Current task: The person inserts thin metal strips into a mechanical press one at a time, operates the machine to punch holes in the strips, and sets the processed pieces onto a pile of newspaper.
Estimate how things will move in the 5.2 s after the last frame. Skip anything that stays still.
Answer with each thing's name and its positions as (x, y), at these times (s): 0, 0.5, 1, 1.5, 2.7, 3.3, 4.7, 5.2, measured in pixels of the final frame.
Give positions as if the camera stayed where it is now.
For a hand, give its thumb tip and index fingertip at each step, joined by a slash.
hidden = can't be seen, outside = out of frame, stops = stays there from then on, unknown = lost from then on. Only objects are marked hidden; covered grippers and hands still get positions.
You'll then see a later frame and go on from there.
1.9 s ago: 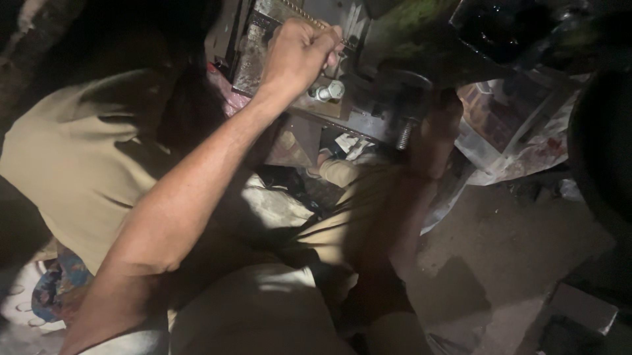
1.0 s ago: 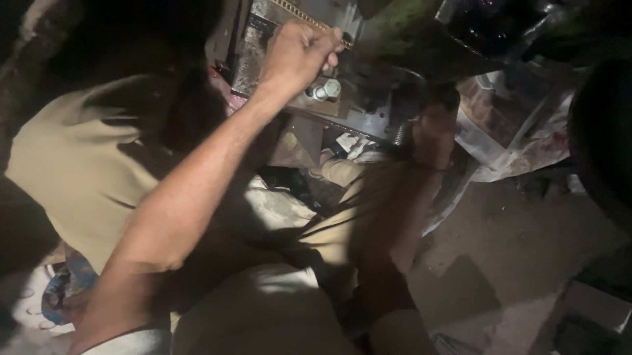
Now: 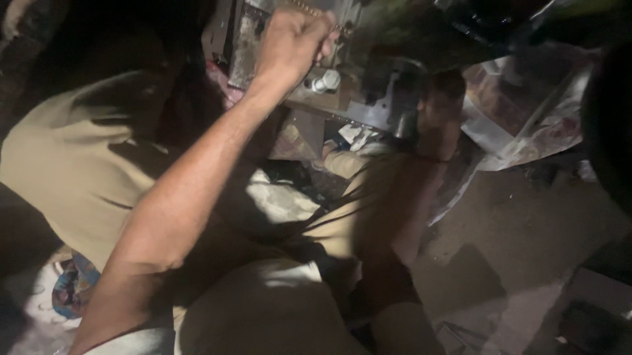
perforated brass strip: (318, 14) (326, 18) (334, 22) hidden hidden hidden hidden hidden
left hand: (329, 16)/(333, 37) (330, 25)/(336, 41) (337, 18)/(341, 36) (319, 37)/(321, 53) (332, 27)/(335, 48) (346, 22)/(350, 39) unknown
right hand: (428, 75)/(427, 78) (427, 80)/(429, 76) (431, 73)/(437, 63) (435, 78)/(445, 60) (428, 84)/(432, 78) (422, 80)/(422, 85) unknown

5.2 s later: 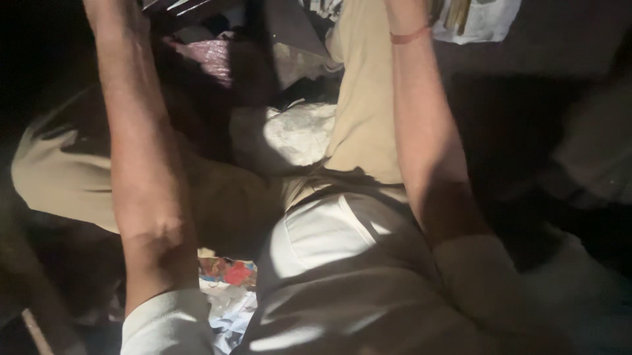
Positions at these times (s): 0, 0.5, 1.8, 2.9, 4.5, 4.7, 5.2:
perforated brass strip: hidden hidden outside hidden (23, 22) (16, 49) hidden

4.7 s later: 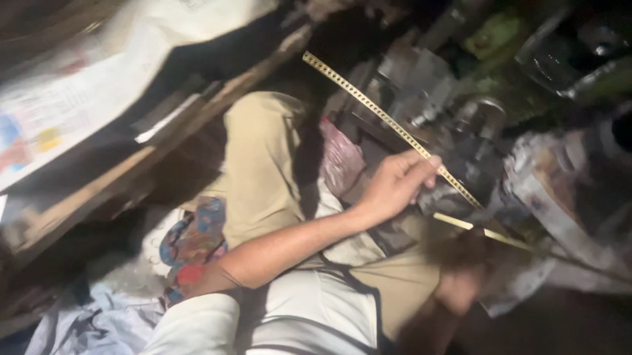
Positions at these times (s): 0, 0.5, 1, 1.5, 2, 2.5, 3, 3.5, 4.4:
plain brass strip: (523, 246) (515, 281) (490, 349) outside (582, 280) (569, 208) (605, 228) (616, 244) (611, 240)
left hand: (434, 161)/(432, 176) (311, 152)/(313, 142) (392, 289)/(391, 287) (395, 241)/(381, 248) (390, 235)/(386, 231) (388, 235)/(383, 235) (396, 238)/(394, 236) (405, 212)/(408, 211) (496, 91)/(498, 90)
right hand: (492, 254)/(485, 236) (446, 259)/(447, 255) (452, 325)/(447, 315) outside/(577, 345) (574, 249)/(567, 236) (586, 214)/(571, 204) (605, 219)/(583, 206) (596, 218)/(582, 207) (583, 212)/(571, 201)

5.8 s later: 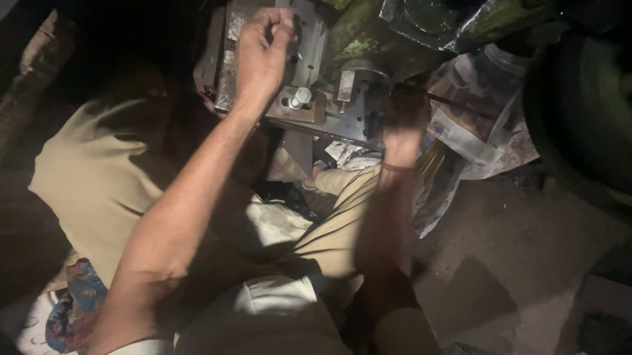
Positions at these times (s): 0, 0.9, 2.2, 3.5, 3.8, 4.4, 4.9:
left hand: (288, 21)/(292, 17) (287, 24)/(292, 25) (288, 27)/(293, 30) (291, 25)/(296, 37) (294, 25)/(299, 35) (326, 43)/(315, 56) (320, 47)/(314, 56)
right hand: (413, 85)/(405, 75) (423, 88)/(416, 76) (428, 90)/(419, 95) (433, 91)/(419, 95) (438, 89)/(428, 82) (432, 85)/(423, 74) (439, 89)/(422, 85)

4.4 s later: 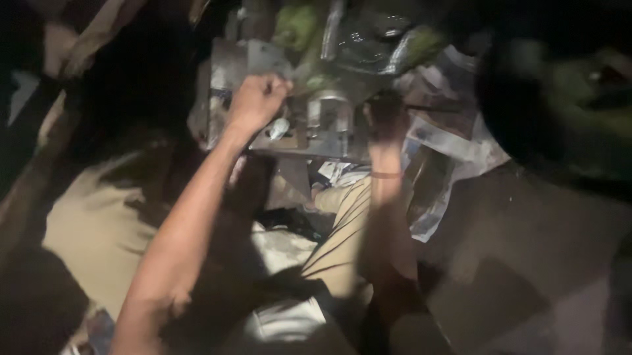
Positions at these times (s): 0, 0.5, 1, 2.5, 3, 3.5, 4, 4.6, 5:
plain brass strip: (400, 106) (389, 109) (393, 109) (385, 109) (377, 107) (378, 106) (372, 104) (364, 103) (360, 102)
left hand: (287, 83)/(281, 96) (284, 87)/(280, 96) (278, 86)/(278, 95) (277, 84)/(271, 98) (280, 82)/(276, 95) (281, 85)/(277, 100) (272, 80)/(268, 92) (267, 78)/(266, 95) (272, 81)/(277, 94)
right hand: (393, 103)/(384, 95) (400, 105)/(384, 105) (401, 107)/(385, 108) (400, 105)/(384, 106) (399, 103)/(385, 103) (402, 100)/(386, 103) (401, 101)/(385, 102) (398, 106)/(379, 100) (399, 105)/(379, 98)

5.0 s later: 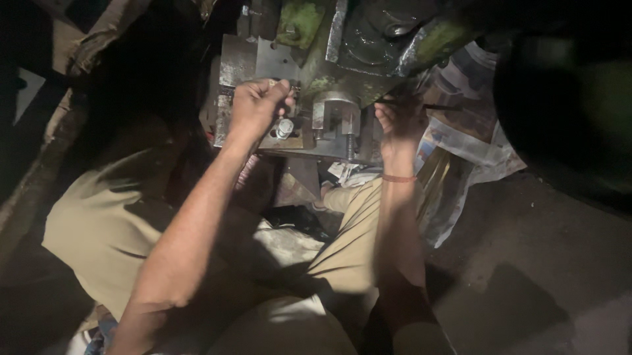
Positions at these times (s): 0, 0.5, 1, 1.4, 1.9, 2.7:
right hand: (423, 101)/(401, 94) (423, 102)/(404, 92) (414, 98)/(397, 99) (406, 104)/(387, 106) (401, 108)/(387, 110) (416, 102)/(399, 102)

